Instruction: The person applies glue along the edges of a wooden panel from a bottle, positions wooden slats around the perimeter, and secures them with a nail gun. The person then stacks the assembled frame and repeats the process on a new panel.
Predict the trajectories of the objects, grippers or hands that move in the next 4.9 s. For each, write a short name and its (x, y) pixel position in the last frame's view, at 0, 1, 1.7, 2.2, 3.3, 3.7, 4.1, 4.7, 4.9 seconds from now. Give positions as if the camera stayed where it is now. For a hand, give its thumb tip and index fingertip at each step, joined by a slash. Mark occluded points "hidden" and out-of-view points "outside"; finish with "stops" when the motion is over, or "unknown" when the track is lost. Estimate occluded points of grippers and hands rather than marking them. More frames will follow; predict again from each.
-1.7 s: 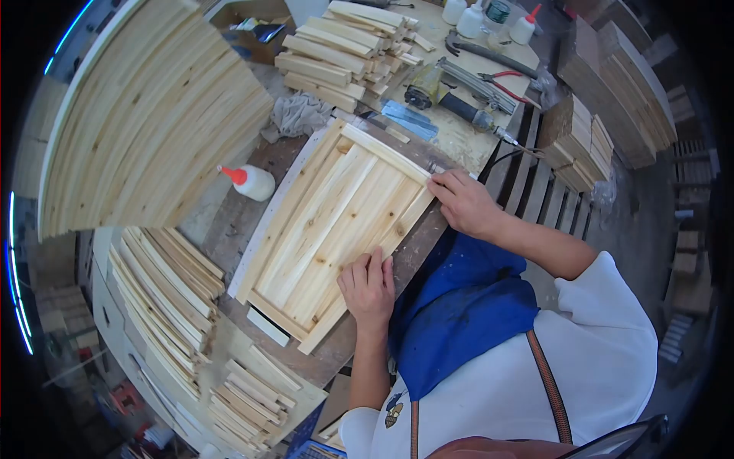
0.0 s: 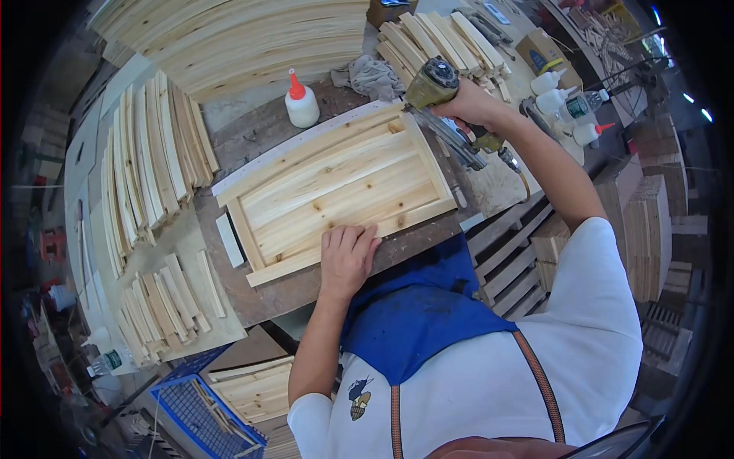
olive-green pneumatic nail gun: (447, 106) (457, 113) (465, 135) (472, 148) (493, 195) (494, 203) (521, 164) (506, 144) (502, 144)
right hand: (434, 112)/(440, 111) (443, 121)/(446, 119) (454, 147)/(453, 140) (459, 161)/(454, 147) (483, 210)/(476, 192) (483, 211)/(476, 191) (510, 178)/(515, 164) (498, 166)/(507, 141) (453, 183)/(455, 161)

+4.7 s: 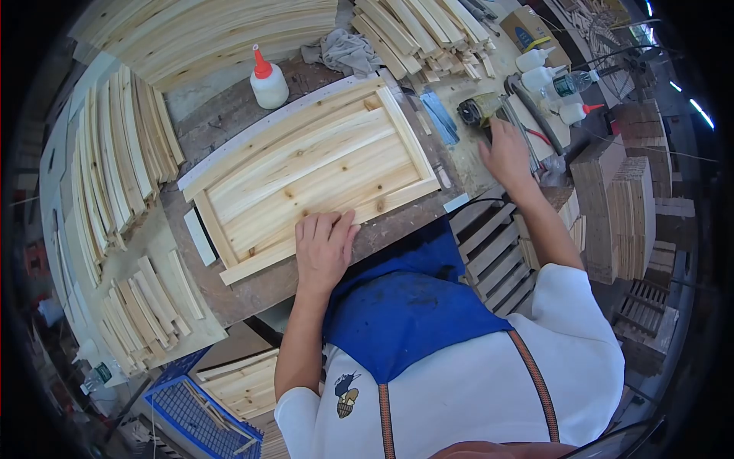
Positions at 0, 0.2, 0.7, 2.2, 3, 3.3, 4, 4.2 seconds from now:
wooden panel framed with slats: (310, 177) (311, 176) (293, 184) (294, 182) (287, 186) (285, 187) (288, 187) (279, 192)
olive-green pneumatic nail gun: (491, 120) (487, 121) (487, 121) (487, 121) (487, 121) (487, 119) (425, 87) (345, 88)
left hand: (355, 229)/(352, 212) (356, 229)/(353, 212) (348, 232)/(341, 216) (221, 231)/(184, 224) (307, 255)/(311, 234) stops
right hand: (483, 143)/(493, 118) (436, 162)/(438, 138) (416, 152)/(418, 138) (413, 151)/(416, 138) (452, 134)/(451, 119) (488, 137)/(498, 114) (419, 102)/(419, 94) (335, 109)/(340, 102)

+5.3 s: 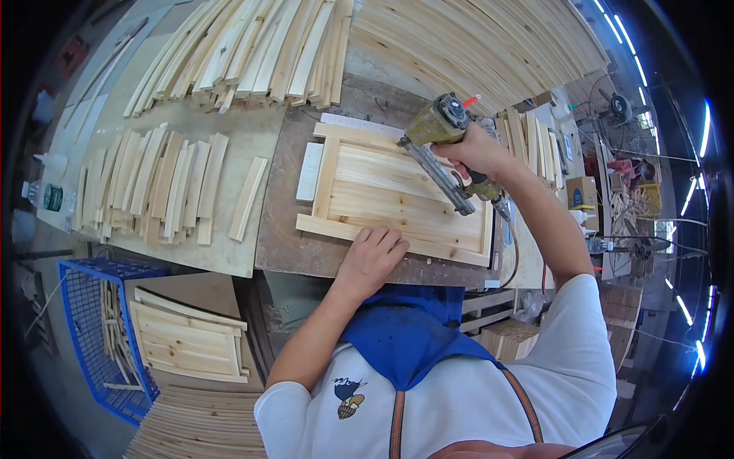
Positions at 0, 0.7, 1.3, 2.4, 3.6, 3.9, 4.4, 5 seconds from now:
olive-green pneumatic nail gun: (450, 142) (433, 133) (376, 123) (365, 172) (358, 210) (362, 208) (460, 234) (453, 241)
left hand: (392, 257)/(405, 244) (394, 258)/(401, 246) (395, 258)/(401, 246) (395, 257)/(399, 244) (393, 260)/(395, 249) (393, 260)/(396, 247) (367, 248)/(367, 241) (365, 245)/(363, 240)
right hand: (435, 151)/(437, 151) (421, 143)/(426, 142) (367, 135)/(369, 134) (366, 185)/(364, 174) (365, 227)/(357, 213) (370, 226)/(361, 212) (455, 254)/(448, 236) (450, 262)/(444, 239)

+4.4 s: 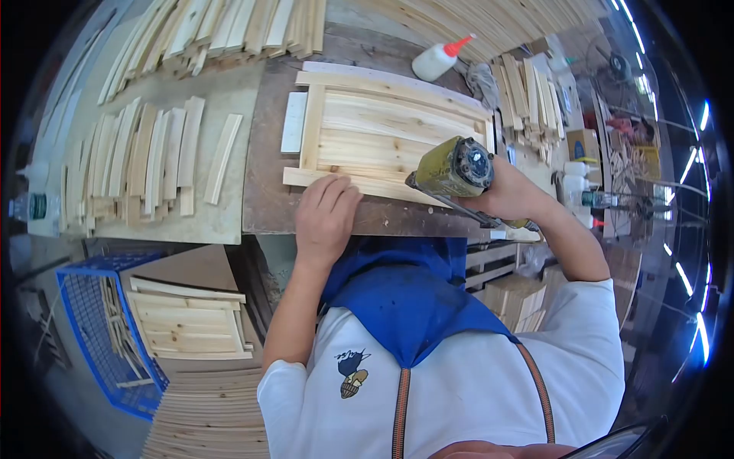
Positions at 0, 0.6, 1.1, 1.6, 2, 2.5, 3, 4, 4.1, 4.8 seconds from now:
wooden panel framed with slats: (392, 138) (392, 141) (388, 146) (387, 145) (393, 147) (393, 147) (393, 147) (393, 142) (394, 143) (437, 129)
olive-green pneumatic nail gun: (461, 178) (452, 188) (494, 203) (497, 204) (541, 191) (536, 189) stops
left hand: (358, 200)/(358, 191) (356, 197)/(353, 190) (356, 197)/(355, 191) (355, 197)/(356, 191) (458, 320)/(458, 324) (545, 376)/(547, 376) (501, 284)/(511, 280) (385, 204)/(391, 178) (385, 203)/(391, 177) (440, 183)/(450, 176)
right hand: (457, 201)/(448, 182) (451, 210)/(442, 186) (488, 222)/(483, 203) (490, 221)/(486, 200) (534, 203)/(540, 192) (528, 200)/(544, 188) (598, 266)/(597, 246) (583, 344)/(585, 319) (604, 307)/(604, 267) (503, 208)/(498, 194)

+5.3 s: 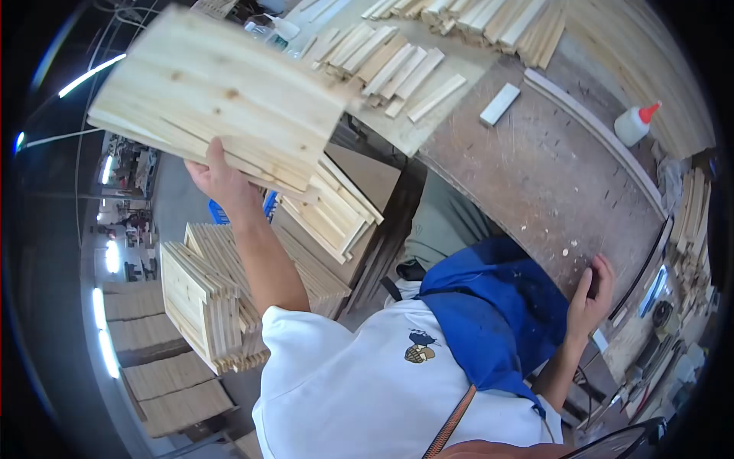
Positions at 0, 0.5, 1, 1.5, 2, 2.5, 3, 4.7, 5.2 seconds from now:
wooden panel framed with slats: (218, 101) (290, 201) (324, 205) (326, 210) (326, 213) (325, 208) (330, 208) (334, 206) (336, 204)
left hand: (219, 138)/(207, 127) (309, 201)/(299, 199) (342, 189)/(324, 192) (314, 226)/(320, 238) (309, 228)/(316, 237) (302, 219)/(312, 233) (308, 215)/(316, 227) (340, 209)/(321, 203) (385, 234)/(385, 218)

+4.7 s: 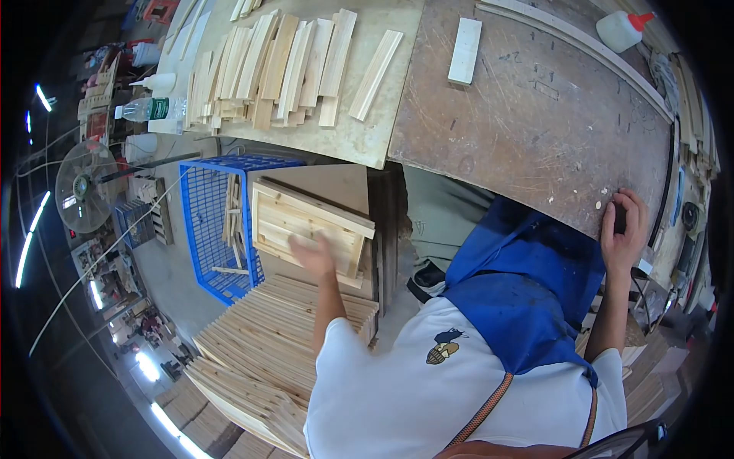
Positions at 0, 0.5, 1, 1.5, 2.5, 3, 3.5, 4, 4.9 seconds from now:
wooden panel framed with slats: (310, 232) (311, 234) (311, 235) (312, 234) (341, 227) stops
left hand: (317, 232)/(294, 235) (378, 234)/(369, 217) (375, 234)/(369, 221) (374, 233)/(369, 223) (416, 212)/(405, 193) (465, 187)/(462, 172) (481, 175)/(480, 162) (470, 185)/(471, 172) (434, 199)/(428, 181)

